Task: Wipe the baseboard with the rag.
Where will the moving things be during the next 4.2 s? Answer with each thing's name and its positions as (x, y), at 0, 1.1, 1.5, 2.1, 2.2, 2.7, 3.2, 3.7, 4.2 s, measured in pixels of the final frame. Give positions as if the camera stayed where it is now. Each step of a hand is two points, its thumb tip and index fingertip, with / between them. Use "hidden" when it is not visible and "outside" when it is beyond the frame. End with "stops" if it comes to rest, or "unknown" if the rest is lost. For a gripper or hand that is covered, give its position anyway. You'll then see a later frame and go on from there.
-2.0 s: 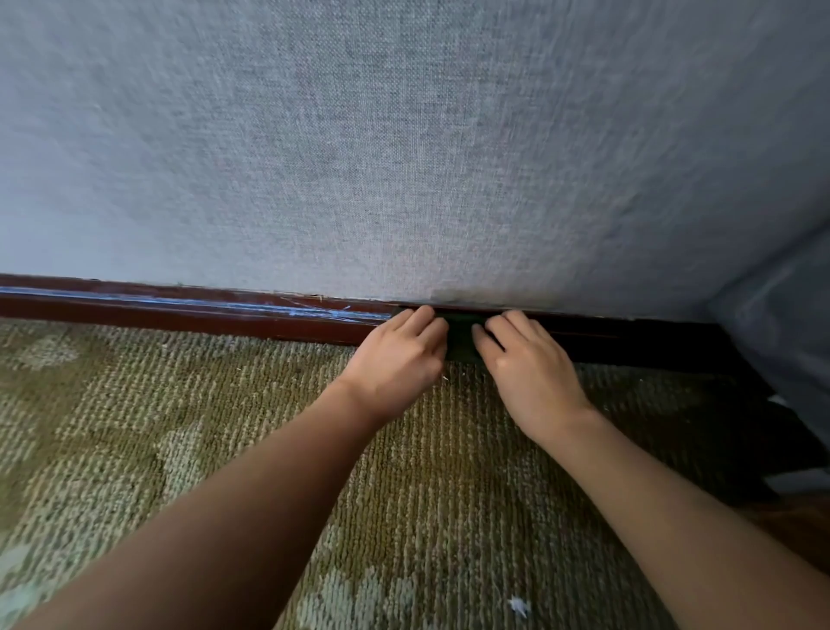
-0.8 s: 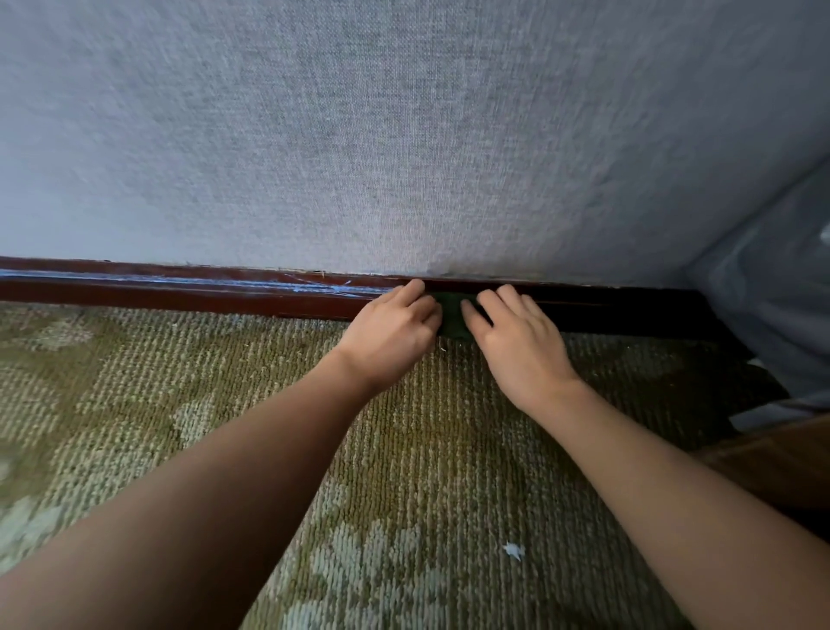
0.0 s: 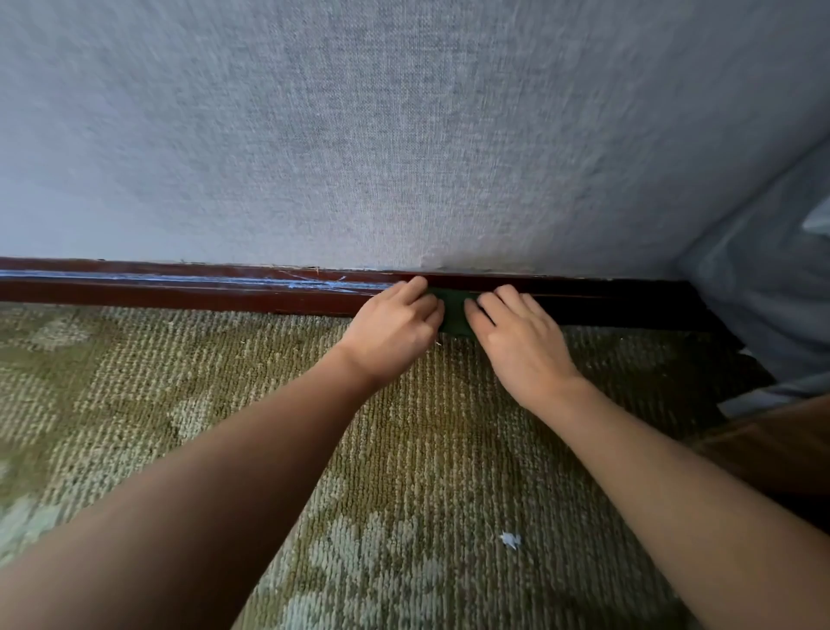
dark green rag: (454, 312) (477, 295) (476, 304) (473, 318) (472, 319) (427, 312) (453, 291) (419, 301) (419, 305)
left hand: (430, 321)/(428, 323) (446, 311)/(447, 308) (450, 311)/(444, 313) (454, 321)/(450, 322) (452, 321)/(448, 321) (403, 315)/(398, 314) (424, 298)/(421, 290) (389, 305)/(388, 301) (391, 306)/(389, 303)
right hand: (499, 345)/(486, 309) (516, 307)/(507, 293) (513, 314)/(504, 300) (504, 314)/(494, 311) (502, 314)/(494, 312) (466, 318)/(452, 296) (494, 297)/(473, 285) (460, 315)/(445, 286) (465, 328)/(449, 291)

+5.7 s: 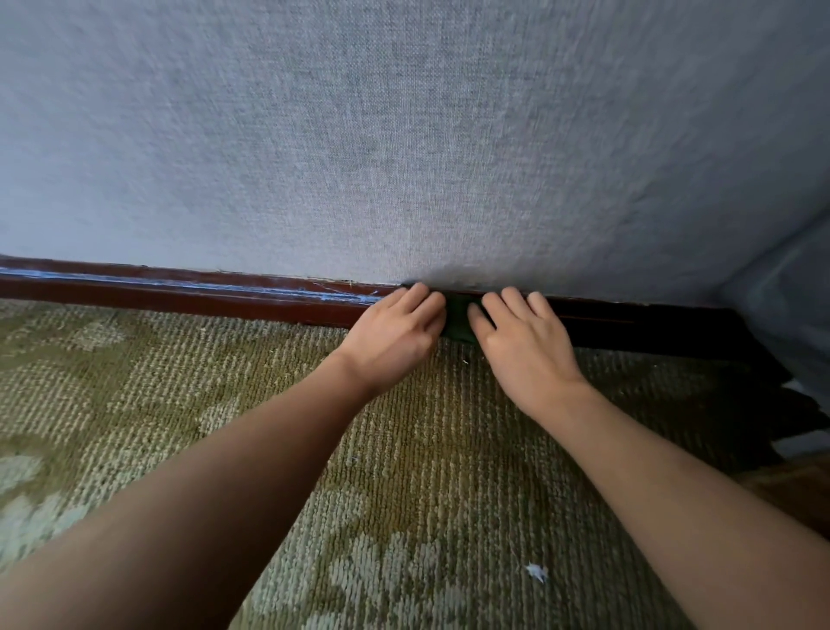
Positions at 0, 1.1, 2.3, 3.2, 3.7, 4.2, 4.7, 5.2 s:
dark green rag: (456, 317) (462, 327) (461, 338) (442, 314) (440, 317) (431, 329) (428, 318) (429, 346)
left hand: (430, 322)/(427, 322) (437, 338)/(430, 338) (439, 336)/(432, 340) (406, 324)/(409, 309) (409, 323)/(410, 312) (399, 334)/(400, 329) (399, 322)/(395, 322) (391, 363)/(398, 360)
right hand: (491, 331)/(484, 315) (504, 346)/(492, 320) (502, 353)/(490, 325) (484, 330)/(466, 305) (479, 326)/(464, 305) (477, 359)/(462, 324) (464, 340)/(453, 313) (465, 354)/(448, 323)

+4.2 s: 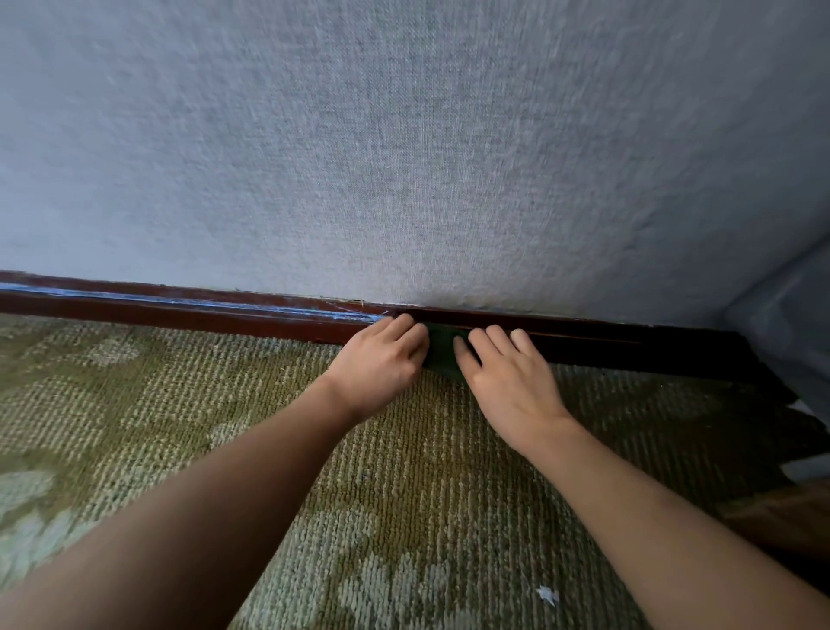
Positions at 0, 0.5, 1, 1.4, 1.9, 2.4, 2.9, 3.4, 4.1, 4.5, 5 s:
dark green rag: (441, 348) (438, 338) (439, 365) (445, 334) (428, 335) (431, 367) (425, 336) (427, 372) (421, 337) (410, 321) (419, 329)
left hand: (411, 353)/(410, 348) (410, 342)/(406, 341) (402, 382)/(408, 378) (401, 360)/(413, 336) (395, 343)/(396, 340) (381, 399)/(396, 375) (390, 343)/(391, 346) (377, 406)/(393, 388) (393, 337)/(391, 339) (374, 316)/(375, 318) (391, 334)/(388, 339)
right hand: (486, 378)/(471, 343) (473, 359)/(462, 332) (474, 373)/(457, 342) (482, 350)/(473, 334) (463, 351)/(456, 342) (476, 403)/(461, 367) (463, 358)/(452, 330) (469, 391)/(454, 359) (461, 356)/(450, 331) (453, 329)/(436, 308) (461, 339)/(444, 314)

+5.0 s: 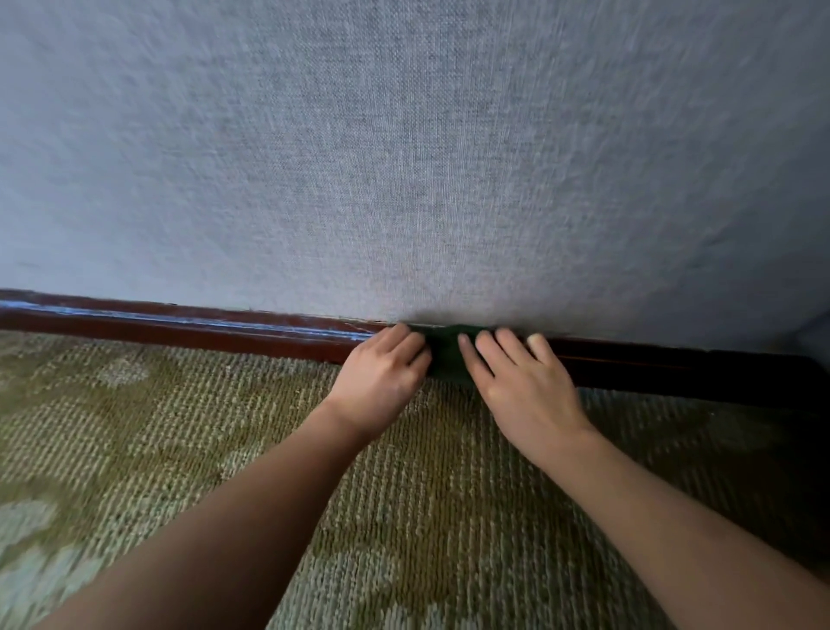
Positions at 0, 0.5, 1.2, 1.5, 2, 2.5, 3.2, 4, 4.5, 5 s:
dark green rag: (446, 352) (447, 387) (451, 347) (446, 388) (447, 361) (449, 381) (461, 377) (452, 349) (455, 363) (463, 393)
left hand: (416, 359)/(412, 362) (398, 422)/(410, 409) (414, 353)/(413, 359) (411, 404)/(414, 403) (418, 365)/(415, 363) (427, 376)/(418, 383) (428, 378)/(431, 367) (426, 351)/(426, 349) (424, 368)/(430, 359) (428, 397)/(430, 397)
right hand: (493, 364)/(472, 336) (489, 421)/(479, 392) (497, 363)/(483, 333) (492, 412)/(479, 385) (498, 386)/(480, 349) (481, 387)/(475, 377) (509, 386)/(492, 362) (494, 353)/(476, 329) (503, 362)/(478, 342) (517, 443)/(489, 380)

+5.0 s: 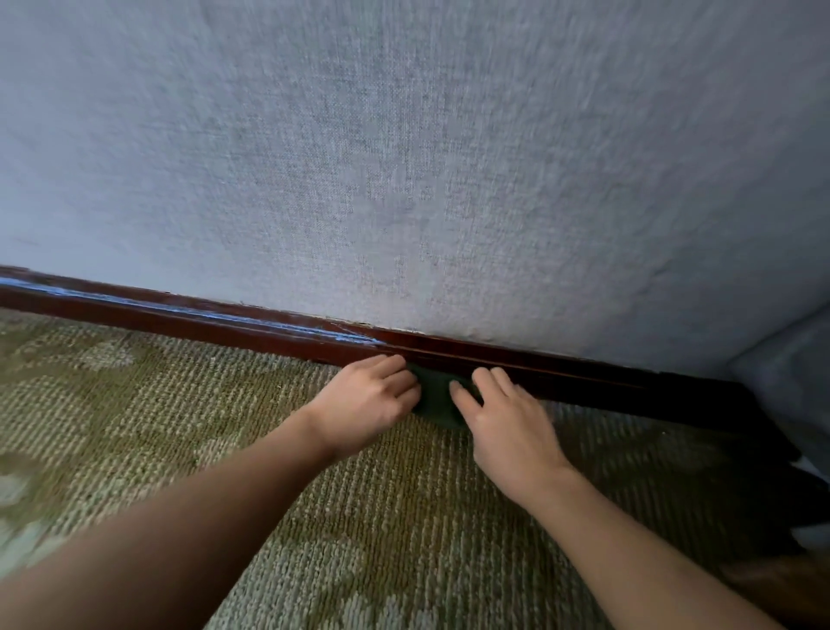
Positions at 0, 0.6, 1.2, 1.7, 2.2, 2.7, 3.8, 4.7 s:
dark green rag: (436, 396) (420, 401) (424, 391) (366, 343) (372, 344) (369, 353) (387, 358) (386, 357)
left hand: (403, 397)/(405, 397) (365, 423)/(388, 407) (385, 404)/(383, 404) (331, 349)/(334, 353) (329, 347)/(345, 344) (339, 353)/(350, 350) (355, 361)/(364, 353) (355, 357)/(359, 355)
right hand: (482, 446)/(461, 386) (461, 415)/(429, 365) (473, 442)/(458, 410) (433, 391)/(409, 365) (428, 381)/(414, 351) (405, 360)/(402, 352) (435, 390)/(416, 353) (433, 396)/(413, 355)

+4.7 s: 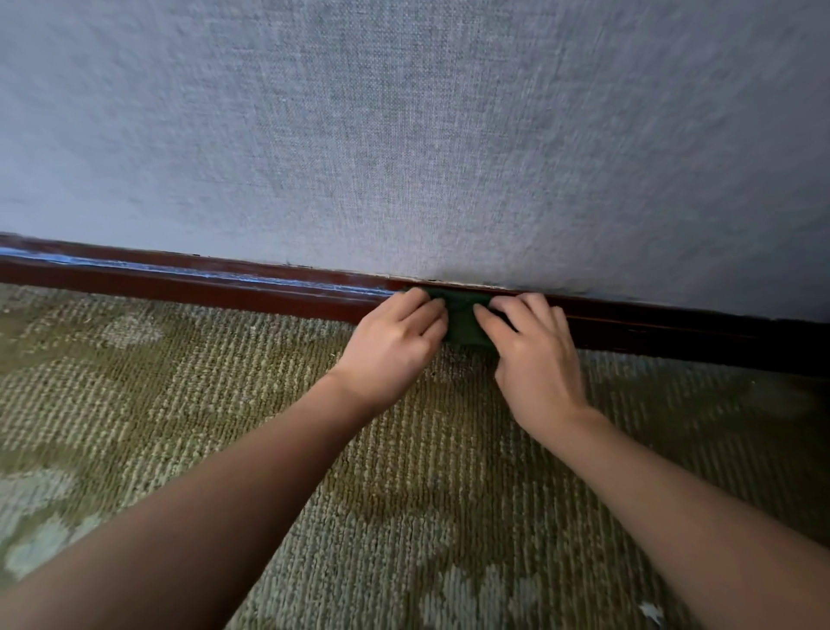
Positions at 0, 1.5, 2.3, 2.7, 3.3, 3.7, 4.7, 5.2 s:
dark green rag: (463, 317) (440, 316) (450, 321) (428, 348) (443, 316) (440, 320) (421, 315) (396, 298)
left hand: (433, 319)/(431, 317) (410, 325)/(409, 325) (419, 329)/(420, 323) (399, 367)/(402, 354) (413, 324)/(415, 318) (399, 366)/(413, 339) (381, 338)/(393, 322) (362, 319)/(370, 300)
right hand: (516, 358)/(491, 313) (486, 355)/(476, 326) (501, 349)/(480, 314) (477, 387)/(459, 345) (496, 353)/(475, 306) (480, 333)/(458, 291) (466, 338)/(445, 289) (460, 341)/(434, 292)

